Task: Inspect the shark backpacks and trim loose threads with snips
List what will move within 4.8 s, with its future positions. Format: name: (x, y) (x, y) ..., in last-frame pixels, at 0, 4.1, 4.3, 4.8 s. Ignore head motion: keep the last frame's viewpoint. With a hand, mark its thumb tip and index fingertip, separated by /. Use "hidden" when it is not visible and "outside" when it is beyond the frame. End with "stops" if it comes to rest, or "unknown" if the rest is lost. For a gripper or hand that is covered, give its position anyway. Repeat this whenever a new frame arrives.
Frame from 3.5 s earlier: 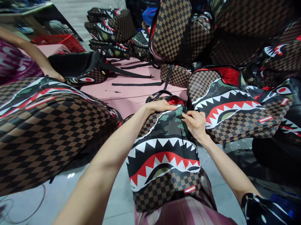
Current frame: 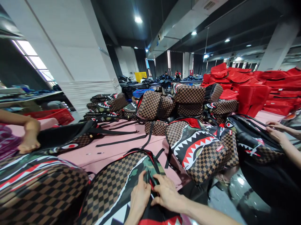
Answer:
checkered camo shark backpack: (129, 197) (155, 219) (144, 224) outside
right hand: (151, 204)/(151, 196) (169, 168)/(172, 172) (169, 168)/(171, 172) (165, 170)/(167, 175)

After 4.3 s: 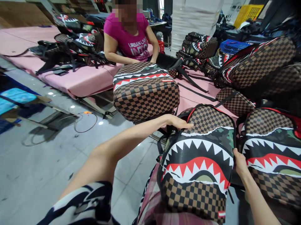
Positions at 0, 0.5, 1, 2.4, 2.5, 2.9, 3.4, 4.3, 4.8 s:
checkered camo shark backpack: (198, 161) (197, 160) (208, 160) (198, 163) (202, 163) (196, 161) (196, 160) (199, 157) (193, 158)
left hand: (194, 127)/(187, 137) (188, 124)/(181, 129) (190, 128)/(191, 126) (205, 161)/(199, 162) (205, 163)/(198, 161) (191, 150)/(182, 149) (190, 152)/(184, 150) (193, 149)/(189, 145) unknown
right hand: (232, 149)/(230, 152) (233, 148)/(228, 152) (248, 145)/(246, 141) (224, 161)/(220, 164) (204, 139)/(203, 136) (198, 144)/(200, 143) (199, 144)/(201, 143) (228, 119)/(222, 118) (231, 150)/(228, 148)

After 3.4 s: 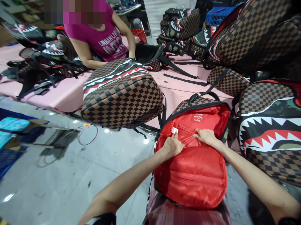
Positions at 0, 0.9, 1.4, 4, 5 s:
checkered camo shark backpack: (193, 151) (194, 148) (190, 149) (190, 143) (191, 143)
left hand: (184, 145)/(179, 144) (188, 141)/(184, 138) unknown
right hand: (194, 135)/(196, 133) (218, 103)/(213, 102) (228, 134)/(225, 132) (231, 152)/(227, 145) (219, 114)/(218, 115)

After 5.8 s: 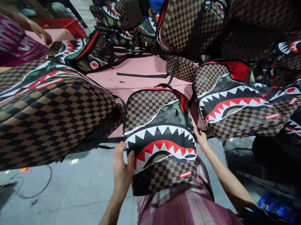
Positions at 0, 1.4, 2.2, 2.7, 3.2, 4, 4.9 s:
checkered camo shark backpack: (161, 141) (190, 147) (177, 152) (181, 150) (182, 150) (189, 153) (171, 148)
small black thread snips: hidden hidden (203, 160) (216, 166) (214, 163) hidden hidden
left hand: (136, 153)/(132, 143) (161, 150)/(169, 147) (175, 145)/(170, 143) (124, 86)/(126, 91) (124, 96)/(127, 92) (188, 126)/(194, 106) (160, 177)/(164, 174)
right hand: (195, 129)/(194, 128) (199, 138)/(193, 114) (198, 148)/(181, 139) (204, 153)/(190, 147) (203, 153)/(189, 149) (190, 150)/(188, 141) (187, 170)/(182, 168)

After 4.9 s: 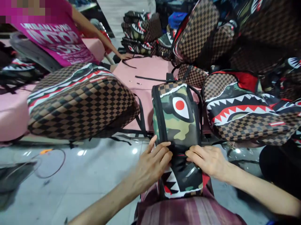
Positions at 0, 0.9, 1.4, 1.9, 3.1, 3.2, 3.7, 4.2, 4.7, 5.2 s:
checkered camo shark backpack: (179, 139) (171, 139) (168, 139) (169, 140) (175, 138) (177, 139) (156, 139) (178, 148) (173, 152) (173, 151)
small black thread snips: hidden hidden hidden hidden hidden hidden (242, 136) (198, 136) (184, 157) (188, 159)
left hand: (169, 160)/(172, 159) (174, 191)/(179, 184) (171, 187)/(178, 180) (163, 171)/(165, 169) (147, 134)/(147, 126) (150, 136)/(151, 129) (162, 142)/(142, 140) (181, 124)/(187, 124) (176, 136)/(180, 132) (176, 136)/(179, 129)
right hand: (191, 158)/(187, 157) (197, 181)/(196, 184) (196, 176)/(195, 180) (195, 170)/(190, 171) (197, 129)/(199, 131) (198, 130)/(200, 131) (226, 132)/(220, 127) (202, 141)/(190, 135) (186, 157)/(178, 157) (181, 163)/(184, 165)

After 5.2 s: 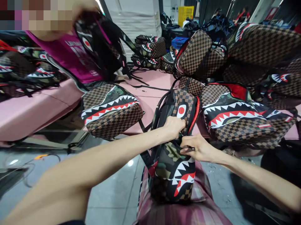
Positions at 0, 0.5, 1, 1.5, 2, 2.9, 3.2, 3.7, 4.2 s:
checkered camo shark backpack: (175, 144) (177, 135) (174, 131) (170, 131) (168, 133) (169, 131) (165, 137) (162, 135) (158, 138)
small black thread snips: (188, 149) hidden hidden hidden hidden (192, 148) (188, 143) (182, 137) (175, 153)
left hand: (177, 132)/(181, 127) (166, 160)/(173, 157) (158, 164)/(166, 163) (157, 162)/(163, 163) (160, 159)/(165, 162) (159, 173)/(170, 166) (166, 149)/(167, 148) (158, 138)/(161, 139) (139, 99)/(144, 102)
right hand: (182, 151)/(184, 154) (192, 163)/(181, 159) (183, 167)/(175, 164) (178, 163)/(171, 161) (169, 145)/(171, 147) (189, 151)/(185, 139) (181, 144)/(183, 141) (173, 137)/(175, 136) (171, 149)/(167, 139)

